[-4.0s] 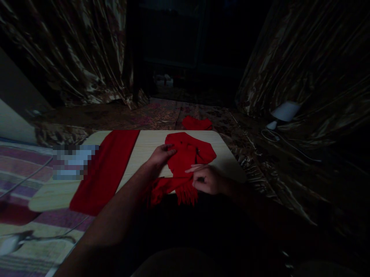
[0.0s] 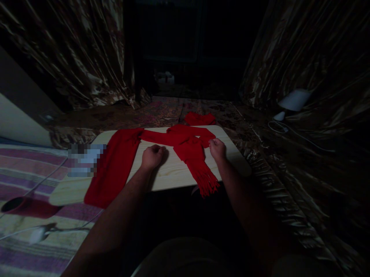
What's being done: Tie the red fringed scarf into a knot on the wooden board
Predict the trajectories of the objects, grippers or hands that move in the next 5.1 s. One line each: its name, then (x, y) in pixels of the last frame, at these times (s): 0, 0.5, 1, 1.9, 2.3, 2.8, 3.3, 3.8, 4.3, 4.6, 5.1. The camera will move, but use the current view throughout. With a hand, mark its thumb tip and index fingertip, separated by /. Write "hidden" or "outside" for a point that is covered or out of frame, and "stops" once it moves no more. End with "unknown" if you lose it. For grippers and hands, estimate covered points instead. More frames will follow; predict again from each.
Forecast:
left hand: (163, 149)/(163, 151) (163, 149)/(163, 151) (163, 149)/(163, 151) (164, 149)/(164, 151) (164, 149)/(164, 152) (180, 161)/(182, 149) (181, 163)/(183, 153) stops

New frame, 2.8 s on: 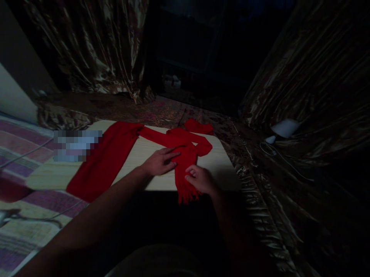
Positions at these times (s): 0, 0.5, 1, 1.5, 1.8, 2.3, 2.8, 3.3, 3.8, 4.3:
red fringed scarf: (186, 152) (181, 152) (183, 149) (185, 149) (185, 148) (186, 148) (185, 153) (180, 153) (180, 156) (180, 156)
right hand: (187, 175)/(187, 174) (183, 146)/(182, 139) (183, 135)/(182, 133) (195, 125)/(197, 124) (202, 121)/(205, 120) (217, 117)/(228, 107) (189, 142)/(194, 128) (186, 145)/(191, 136) (185, 145)/(184, 141) (191, 143)/(190, 142)

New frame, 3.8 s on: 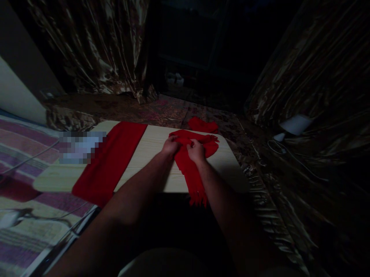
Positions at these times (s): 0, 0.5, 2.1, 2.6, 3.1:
left hand: (181, 145)/(180, 137) (176, 147)/(176, 136) (158, 140)/(158, 137) (155, 142)/(156, 132) (152, 138)/(140, 122)

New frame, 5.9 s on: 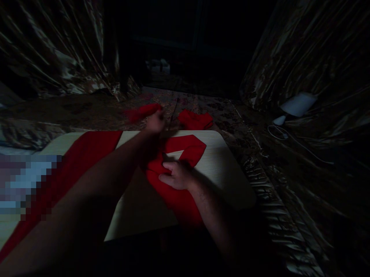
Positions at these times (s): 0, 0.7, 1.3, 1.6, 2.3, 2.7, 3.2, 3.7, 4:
red fringed scarf: (165, 165) (170, 171) (176, 171) (169, 165) stops
left hand: (174, 129)/(176, 122) (176, 146)/(182, 132) (164, 181)/(177, 171) (157, 170)/(170, 164) (155, 160)/(159, 146) (155, 156)/(153, 142) (155, 165)/(158, 152) (156, 164)/(157, 157) (154, 165)/(156, 158)
right hand: (160, 177)/(170, 175) (152, 172)/(157, 171) (200, 144)/(194, 139) (200, 148)/(192, 138) (205, 145)/(201, 138) (208, 147)/(205, 143) (183, 165)/(180, 160) (184, 165)/(181, 156) (184, 165)/(180, 153)

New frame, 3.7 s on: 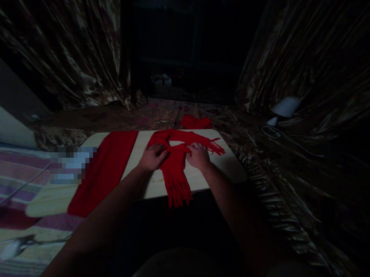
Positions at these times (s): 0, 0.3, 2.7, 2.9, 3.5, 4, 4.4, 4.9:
right hand: (189, 154)/(187, 147) (189, 153)/(185, 145) (189, 153)/(186, 148) (189, 153)/(186, 149) (185, 152)/(185, 148) (187, 152)/(185, 149) (190, 152)/(188, 150) (188, 155)/(192, 158)

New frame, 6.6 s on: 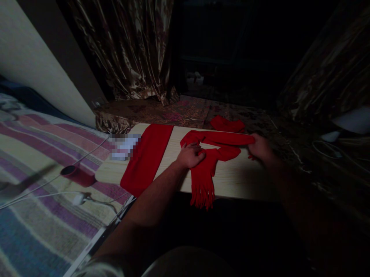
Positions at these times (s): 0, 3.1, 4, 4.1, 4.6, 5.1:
left hand: (205, 154)/(205, 151) (182, 142)/(181, 140) (200, 154)/(203, 152) (200, 154)/(202, 151) (198, 153)/(201, 151) (185, 157)/(187, 152)
right hand: (250, 144)/(246, 139) (239, 154)/(235, 154) (229, 156)/(229, 157) (229, 157)/(228, 157) (230, 156)/(228, 157) (229, 161)/(228, 158)

